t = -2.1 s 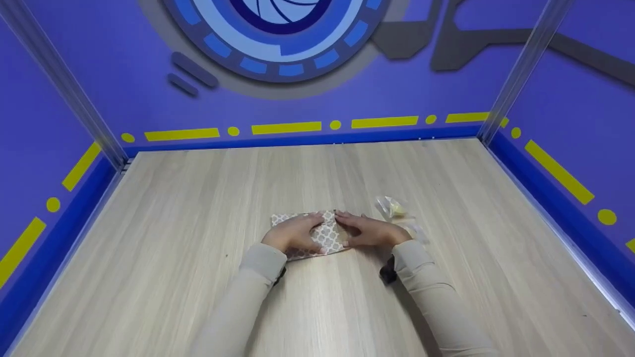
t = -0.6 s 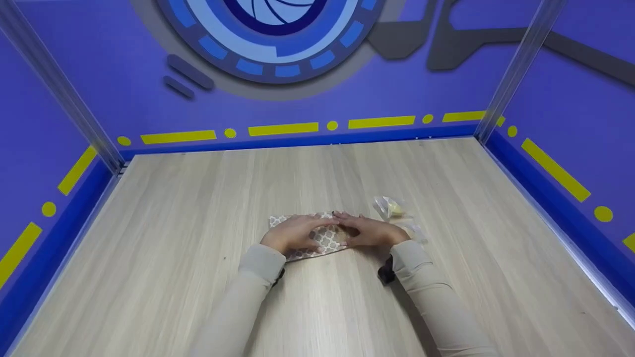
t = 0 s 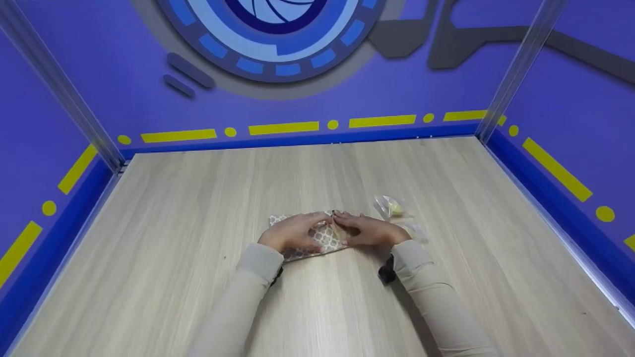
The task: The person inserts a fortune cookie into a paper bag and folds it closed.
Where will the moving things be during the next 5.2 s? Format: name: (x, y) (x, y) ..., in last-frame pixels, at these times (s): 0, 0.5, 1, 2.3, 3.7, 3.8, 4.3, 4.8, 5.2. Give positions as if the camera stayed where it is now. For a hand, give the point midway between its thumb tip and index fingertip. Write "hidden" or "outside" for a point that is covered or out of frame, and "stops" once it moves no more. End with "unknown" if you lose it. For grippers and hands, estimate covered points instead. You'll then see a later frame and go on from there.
right hand: (343, 232) (343, 232) (342, 231) (342, 232) (343, 232) (343, 231) (346, 226) (357, 214) (370, 207)

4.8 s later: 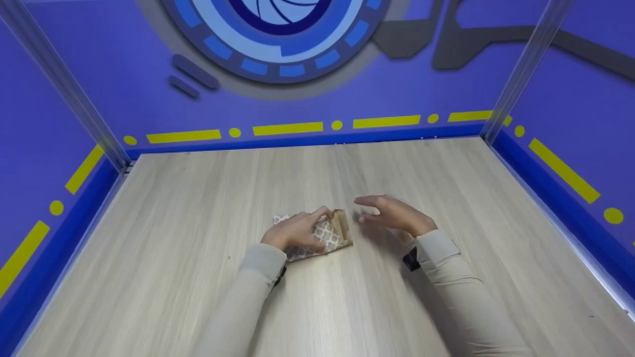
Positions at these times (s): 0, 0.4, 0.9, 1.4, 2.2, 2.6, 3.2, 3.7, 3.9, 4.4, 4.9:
fortune cookie in clear wrapper: (396, 207) (396, 207) (396, 207) (396, 207) (395, 208) (397, 207) (398, 202) (395, 198) (392, 197) (384, 197) (376, 201)
right hand: (361, 215) (374, 208) (393, 205) (404, 201) (406, 204) (406, 207) (408, 205) (406, 199) (404, 198) (394, 196) (389, 197)

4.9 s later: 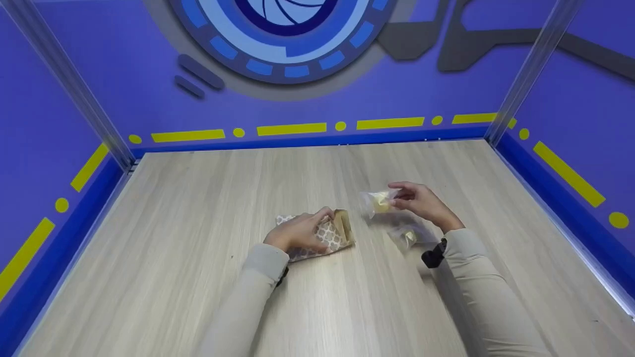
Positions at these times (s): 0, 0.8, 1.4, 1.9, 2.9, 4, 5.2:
fortune cookie in clear wrapper: (380, 202) (369, 213) (364, 217) (360, 218) (353, 222) (343, 226) hidden
right hand: (392, 198) (379, 206) (374, 210) (372, 212) (364, 215) (353, 221) (340, 229)

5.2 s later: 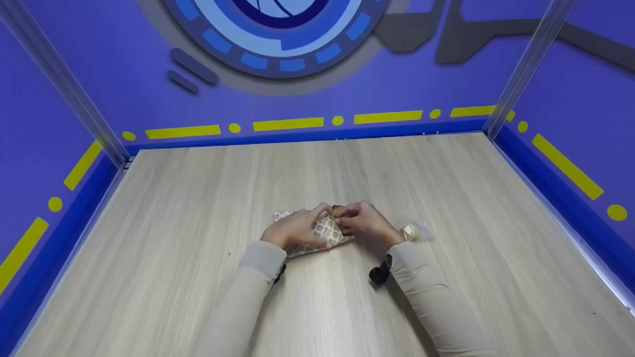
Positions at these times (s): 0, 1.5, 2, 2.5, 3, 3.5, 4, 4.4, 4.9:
right hand: (338, 224) (341, 201) (337, 201) (336, 203) (342, 204) (351, 201) (360, 198) (375, 198) (393, 203)

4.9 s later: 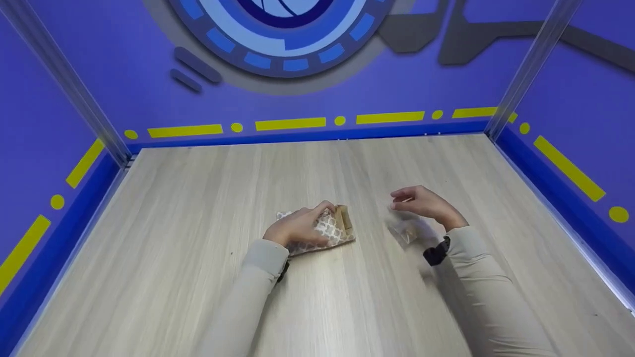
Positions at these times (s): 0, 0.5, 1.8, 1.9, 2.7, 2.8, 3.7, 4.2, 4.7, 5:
fortune cookie in clear wrapper: (410, 232) (410, 232) (411, 232) (410, 231) (399, 222) (399, 221) (383, 209) (371, 208) (361, 210) (358, 212)
right hand: (395, 203) (408, 212) (411, 221) (410, 223) (405, 215) (405, 215) (398, 202) (387, 201) (377, 202) (373, 205)

